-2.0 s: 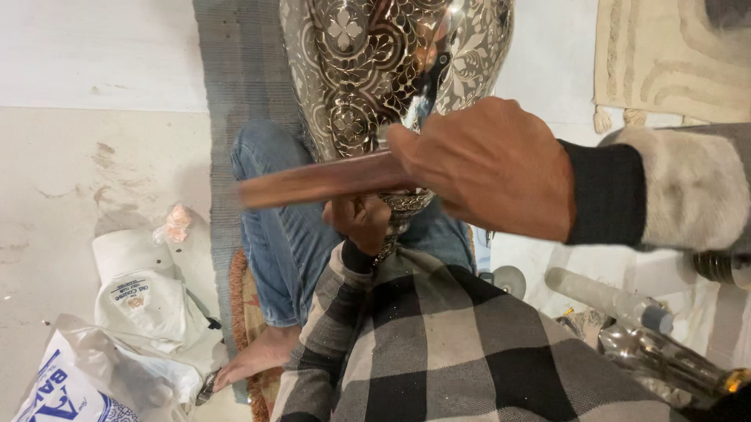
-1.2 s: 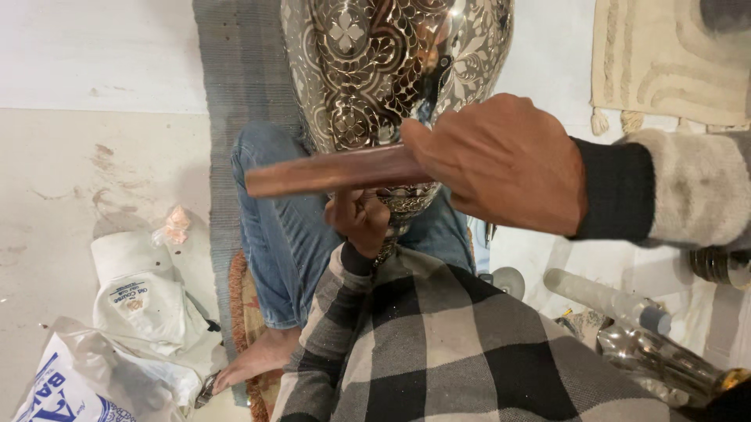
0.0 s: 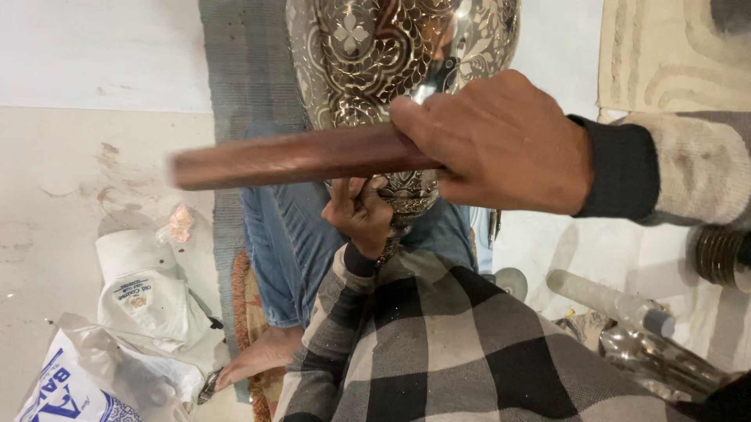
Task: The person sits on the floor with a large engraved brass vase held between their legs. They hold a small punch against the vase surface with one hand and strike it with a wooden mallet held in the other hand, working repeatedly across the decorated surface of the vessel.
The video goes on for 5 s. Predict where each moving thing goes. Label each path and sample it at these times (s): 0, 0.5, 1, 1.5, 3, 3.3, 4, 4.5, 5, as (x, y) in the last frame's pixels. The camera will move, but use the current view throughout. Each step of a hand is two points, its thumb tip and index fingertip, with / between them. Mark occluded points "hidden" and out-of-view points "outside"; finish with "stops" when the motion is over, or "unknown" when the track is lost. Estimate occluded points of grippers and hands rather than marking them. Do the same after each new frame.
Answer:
wooden mallet: (323, 155) (400, 88) (396, 126) (368, 146) (375, 138) (375, 151) (370, 119) (375, 124) (365, 143)
small metal punch: (365, 161) (377, 148) (377, 158) hidden hidden hidden (361, 151) (339, 153) hidden
left hand: (368, 175)/(347, 158) (381, 157)/(372, 127) (355, 165)/(376, 142) (344, 160)/(356, 147) (337, 167)/(360, 151) (336, 167)/(361, 153) (351, 151)/(362, 143) (339, 152)/(344, 134) (338, 155)/(355, 148)
right hand: (450, 157)/(424, 120) (443, 189)/(448, 157) (458, 190)/(462, 154) (472, 174)/(464, 137) (481, 188)/(472, 143) (473, 185)/(471, 154) (476, 169)/(473, 126) (484, 181)/(473, 143) (470, 174)/(469, 137)

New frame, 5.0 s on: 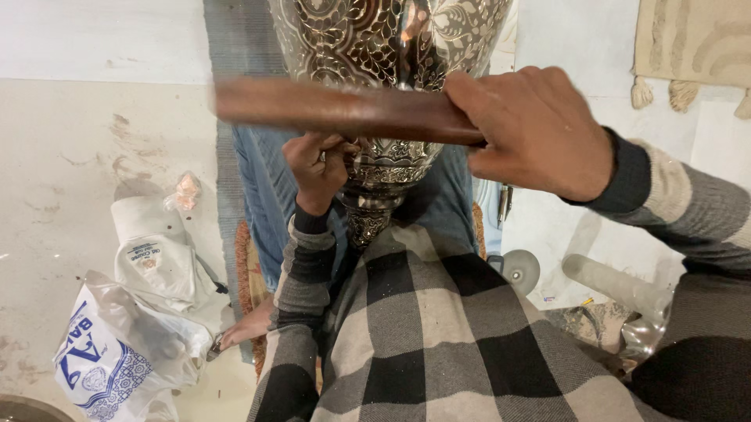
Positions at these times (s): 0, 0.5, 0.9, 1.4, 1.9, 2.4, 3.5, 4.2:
wooden mallet: (358, 113) (339, 107) (360, 118) (358, 113) (366, 95) (379, 82) (363, 102) (380, 103)
small metal punch: hidden hidden hidden hidden (363, 133) (361, 116) hidden hidden
left hand: (338, 128)/(352, 120) (340, 137)/(358, 125) (338, 139)/(359, 122) (337, 142)/(361, 126) (348, 129)/(364, 119) (351, 123)/(364, 101) (353, 129)/(369, 121) (351, 131)/(372, 118)
right hand: (468, 146)/(467, 105) (467, 147)/(459, 107) (472, 161)/(458, 101) (470, 165)/(459, 117) (474, 156)/(475, 121) (461, 158)/(457, 128) (475, 162)/(471, 125) (477, 168)/(476, 130)

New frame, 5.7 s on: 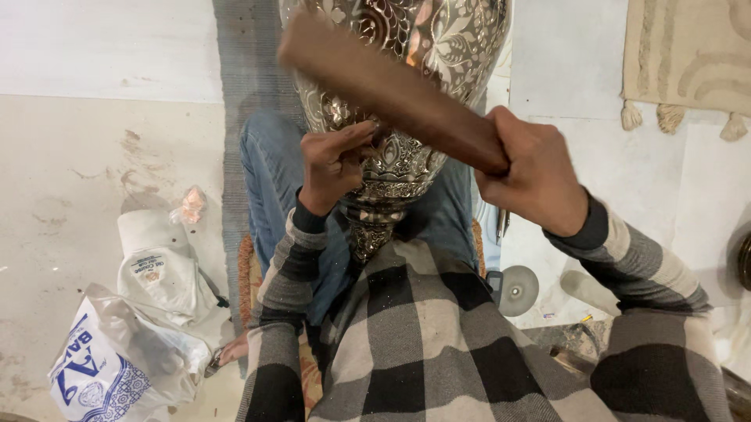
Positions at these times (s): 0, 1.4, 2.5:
wooden mallet: (397, 97) (373, 104) (389, 113)
left hand: (355, 140)/(376, 125) (347, 136)/(367, 114) (356, 138)/(376, 119)
right hand: (476, 168)/(486, 140) (471, 159)/(472, 126) (480, 163)/(480, 130)

